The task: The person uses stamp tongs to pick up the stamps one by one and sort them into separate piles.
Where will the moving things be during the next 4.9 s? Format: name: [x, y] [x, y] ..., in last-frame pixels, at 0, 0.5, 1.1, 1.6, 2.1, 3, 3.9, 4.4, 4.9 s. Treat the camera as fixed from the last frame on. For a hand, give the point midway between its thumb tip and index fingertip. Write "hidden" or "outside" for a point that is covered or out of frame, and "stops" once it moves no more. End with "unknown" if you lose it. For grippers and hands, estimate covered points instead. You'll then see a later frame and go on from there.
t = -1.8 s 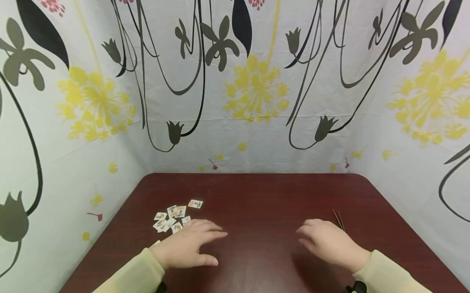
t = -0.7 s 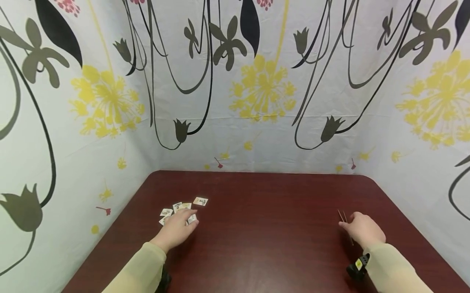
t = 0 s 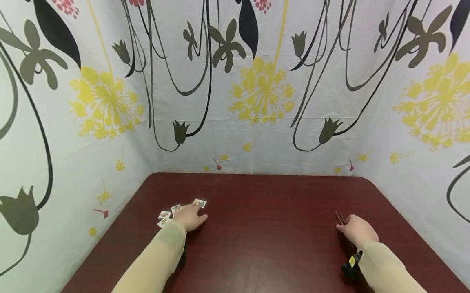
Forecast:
metal stamp tongs: [343, 223] [341, 222] [338, 221] [328, 219] [315, 221] [303, 224] [287, 230] [284, 231] [282, 231]
orange and white postage stamp: [200, 203] [201, 203] [208, 204] [226, 210] [239, 216] [248, 220] [259, 226] [265, 230] [265, 230]
left hand: [208, 211] [212, 209] [218, 212] [234, 221] [246, 228] [253, 234] unknown
right hand: [345, 227] [347, 228] [345, 227] [336, 226] [321, 225] [308, 227] [292, 233] [290, 234] [289, 236]

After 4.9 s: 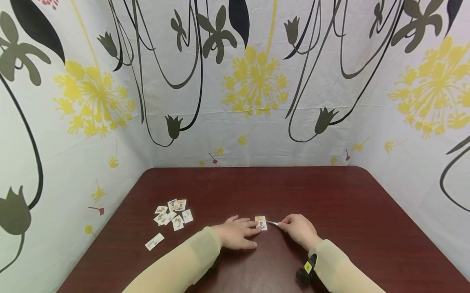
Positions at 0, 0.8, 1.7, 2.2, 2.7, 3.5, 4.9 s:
metal stamp tongs: [278, 224] [279, 224] [307, 211] [320, 208] [328, 207] [333, 206] [330, 198]
orange and white postage stamp: [261, 223] [263, 221] [290, 207] [303, 204] [312, 203] [317, 202] [317, 201]
right hand: [284, 227] [287, 226] [314, 213] [327, 210] [336, 209] [341, 208] [338, 200]

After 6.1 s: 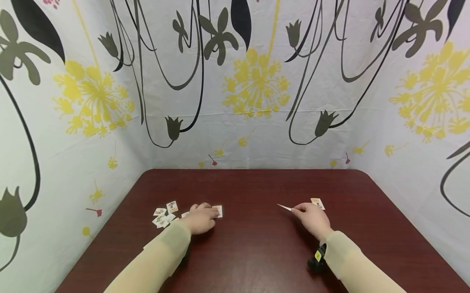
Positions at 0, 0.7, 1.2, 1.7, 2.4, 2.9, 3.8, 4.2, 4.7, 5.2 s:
metal stamp tongs: [291, 210] [280, 221] [274, 225] [272, 225] [268, 226] [268, 226] [277, 223] [289, 222] [302, 219] [316, 215]
orange and white postage stamp: [217, 212] [239, 221] [249, 224] [252, 223] [252, 223] [252, 223] [260, 221] [272, 219] [286, 216] [300, 211]
left hand: [222, 217] [243, 229] [253, 232] [257, 236] unknown
right hand: [296, 212] [286, 223] [280, 227] [278, 228] [274, 227] [275, 228] [284, 225] [295, 224] [309, 221] [324, 218]

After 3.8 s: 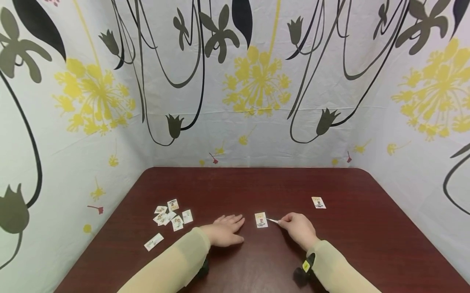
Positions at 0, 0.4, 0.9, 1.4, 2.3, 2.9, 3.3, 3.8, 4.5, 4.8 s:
metal stamp tongs: [278, 221] [289, 221] [303, 218] [317, 214] [340, 211] [341, 212] [342, 211] [333, 206] [287, 211] [272, 214]
orange and white postage stamp: [261, 220] [272, 217] [286, 214] [300, 210] [323, 205] stops
orange and white postage stamp: [173, 204] [173, 204] [173, 204] [173, 204] [178, 203] [189, 202] [199, 204] [214, 209] [231, 213] [237, 215]
left hand: [249, 230] [227, 222] [198, 211] [182, 208] [188, 208] [199, 208] [208, 210] [223, 215] [239, 221] [245, 224]
right hand: [284, 224] [296, 222] [310, 220] [325, 217] [347, 214] [349, 214] [352, 213] [339, 208] [293, 212] [278, 216]

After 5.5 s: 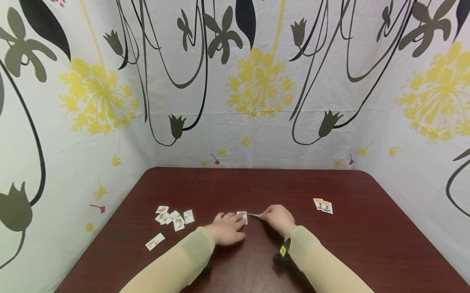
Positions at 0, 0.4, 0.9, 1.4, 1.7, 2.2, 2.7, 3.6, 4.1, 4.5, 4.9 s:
metal stamp tongs: [258, 216] [258, 216] [259, 217] [263, 221] [265, 221] [263, 219] [264, 221] [264, 221] [264, 222] [264, 223] [269, 221]
orange and white postage stamp: [242, 218] [242, 219] [243, 219] [246, 218] [246, 219] [246, 220] [247, 220] [248, 220] [249, 221] [250, 222] [253, 220]
right hand: [265, 218] [265, 218] [265, 219] [271, 223] [272, 224] [270, 221] [271, 223] [272, 223] [271, 224] [271, 225] [276, 223]

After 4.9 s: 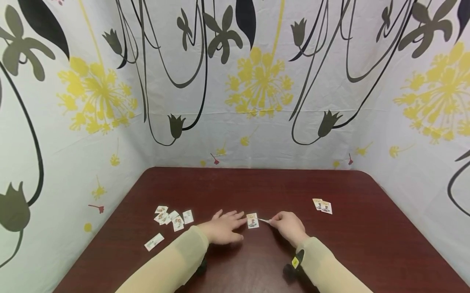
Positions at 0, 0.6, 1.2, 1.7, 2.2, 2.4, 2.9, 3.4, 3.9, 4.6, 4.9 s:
metal stamp tongs: [268, 221] [305, 215] [329, 214] [331, 215] [333, 214] [337, 215] [340, 212] [318, 211] [297, 217] [260, 223] [254, 223]
orange and white postage stamp: [253, 221] [289, 212] [313, 209] stops
pale white postage stamp: [188, 216] [188, 216] [188, 216] [188, 216] [188, 216] [188, 216] [188, 216] [189, 217] [206, 217] [236, 225] [239, 228]
left hand: [250, 228] [224, 220] [194, 213] [178, 212] [177, 213] [176, 214] [178, 219] [193, 223] [211, 223] [241, 231] [243, 232]
right hand: [276, 223] [312, 219] [336, 217] [339, 220] [343, 218] [346, 219] [348, 213] [327, 214] [304, 221] [267, 225] [260, 225]

